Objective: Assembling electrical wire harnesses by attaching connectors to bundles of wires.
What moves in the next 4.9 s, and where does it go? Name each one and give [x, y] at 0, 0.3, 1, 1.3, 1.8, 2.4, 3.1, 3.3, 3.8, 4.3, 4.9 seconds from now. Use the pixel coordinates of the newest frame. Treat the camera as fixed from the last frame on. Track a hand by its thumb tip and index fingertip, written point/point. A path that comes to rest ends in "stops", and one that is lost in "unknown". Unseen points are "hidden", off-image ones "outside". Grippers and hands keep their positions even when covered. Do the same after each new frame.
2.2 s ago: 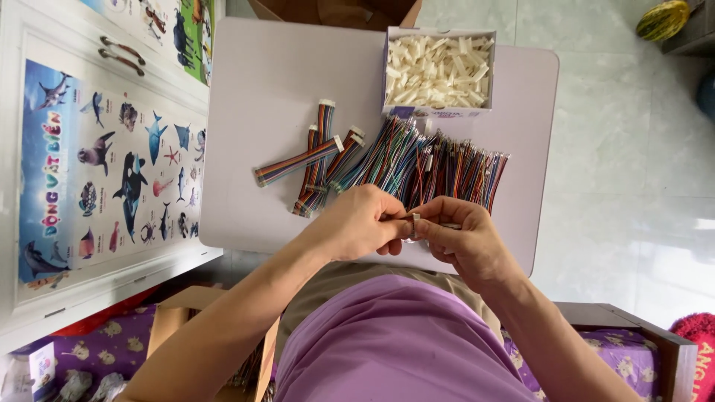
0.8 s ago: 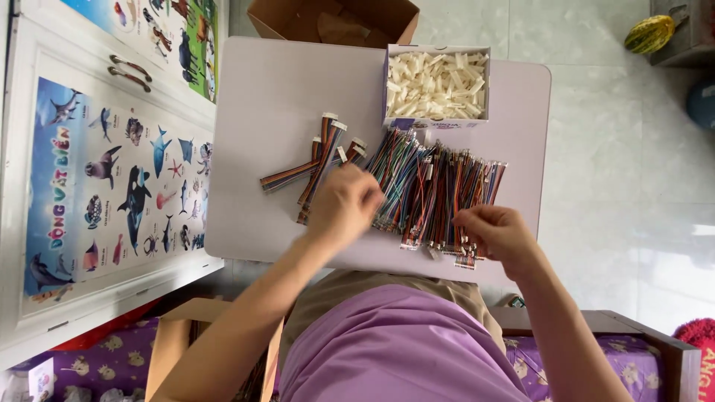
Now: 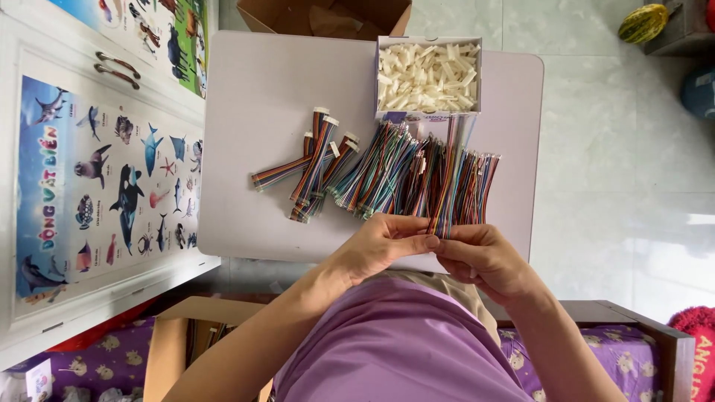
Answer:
multicolored wire bundle: [449, 184] [423, 183] [408, 191] [395, 208] [395, 242] [392, 245] [385, 235] [379, 231] [374, 250] [378, 235] [376, 240]
white plastic connector: hidden hidden hidden hidden hidden hidden hidden [438, 223] [445, 214] [419, 214] [423, 227]
left hand: [431, 241]/[443, 235] [431, 227]/[446, 222] [415, 198]/[427, 201] [390, 159]/[406, 158] [430, 215]/[433, 224] [422, 215]/[432, 215] [412, 200]/[421, 208] [405, 200]/[417, 201] [403, 229]/[412, 233] [401, 204]/[414, 207] [409, 215]/[420, 215]
right hand: [439, 242]/[434, 251] [431, 240]/[427, 249] [419, 252]/[417, 257] [413, 266]/[403, 269] [442, 183]/[423, 192] [444, 186]/[423, 205] [440, 182]/[418, 188] [442, 203]/[424, 189] [434, 214]/[421, 213] [431, 223]/[409, 211] [440, 224]/[425, 217]

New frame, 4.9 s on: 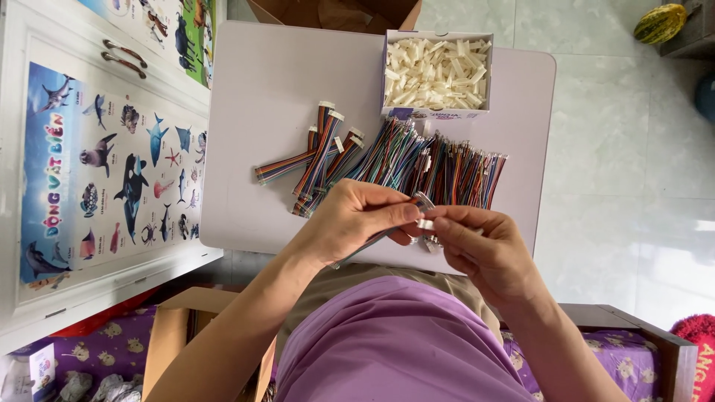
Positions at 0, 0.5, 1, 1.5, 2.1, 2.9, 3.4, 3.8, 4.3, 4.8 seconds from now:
multicolored wire bundle: [378, 236] [364, 254] [363, 256] [360, 250] [389, 236] [377, 240] [398, 235] [393, 239] [341, 194] [295, 172]
white plastic connector: [426, 224] [430, 240] [429, 237] [425, 231] [420, 229] [421, 227] [419, 226] [419, 227] [368, 159] [320, 136]
left hand: [412, 211]/[423, 212] [413, 248]/[411, 258] [415, 247]/[410, 256] [415, 235]/[409, 245] [411, 237]/[408, 246] [399, 221]/[397, 224] [407, 224]/[400, 223] [405, 231]/[394, 230] [358, 172]/[362, 173] [415, 219]/[401, 218]
right hand: [443, 222]/[428, 214] [447, 240]/[431, 226] [442, 234]/[428, 222] [432, 229]/[426, 218] [424, 232]/[418, 224] [427, 228]/[419, 217] [424, 226]/[417, 219] [427, 226]/[417, 219] [445, 197]/[440, 192] [440, 218]/[436, 228]

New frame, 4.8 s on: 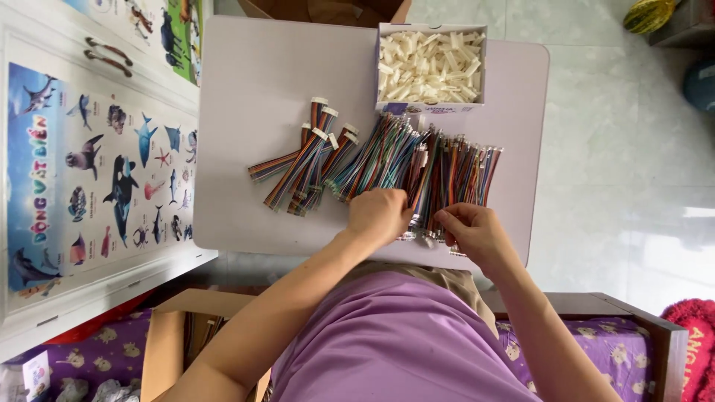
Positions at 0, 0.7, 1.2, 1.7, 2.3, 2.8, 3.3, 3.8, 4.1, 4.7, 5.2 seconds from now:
multicolored wire bundle: [438, 195] [416, 177] [407, 167] [393, 207] [385, 234] [378, 240] [377, 238] [380, 239] [378, 237] [373, 244] [368, 252]
white plastic connector: hidden hidden hidden hidden hidden hidden hidden hidden [441, 209] [427, 213] [421, 220]
left hand: [415, 213]/[400, 213] [421, 196]/[430, 192] [419, 210]/[430, 204] [391, 159]/[408, 161] [424, 205]/[431, 207] [418, 205]/[424, 208] [416, 203]/[418, 210] [412, 195]/[422, 207] [414, 198]/[422, 203] [412, 220]/[419, 224] [415, 235]/[416, 243]
right hand: [439, 212]/[436, 222] [417, 238]/[417, 248] [415, 227]/[408, 232] [402, 267]/[399, 274] [445, 166]/[420, 187] [445, 175]/[436, 214] [442, 173]/[411, 192] [429, 175]/[412, 183] [460, 159]/[418, 164] [437, 202]/[426, 192] [436, 221]/[421, 213]

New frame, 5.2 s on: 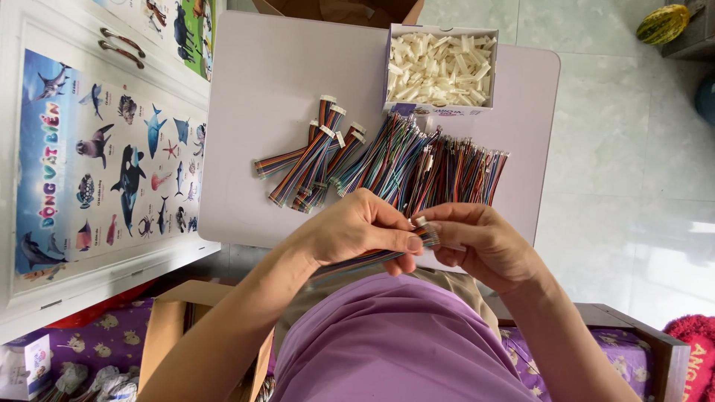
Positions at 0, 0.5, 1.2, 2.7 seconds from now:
multicolored wire bundle: [369, 257] [361, 255] [359, 250] [396, 219]
left hand: [417, 241]/[417, 250] [413, 243]/[408, 255] [412, 240]/[406, 250] [411, 225]/[400, 238]
right hand: [437, 227]/[423, 219] [442, 224]/[426, 217] [437, 223]/[423, 219] [421, 219]/[413, 215]

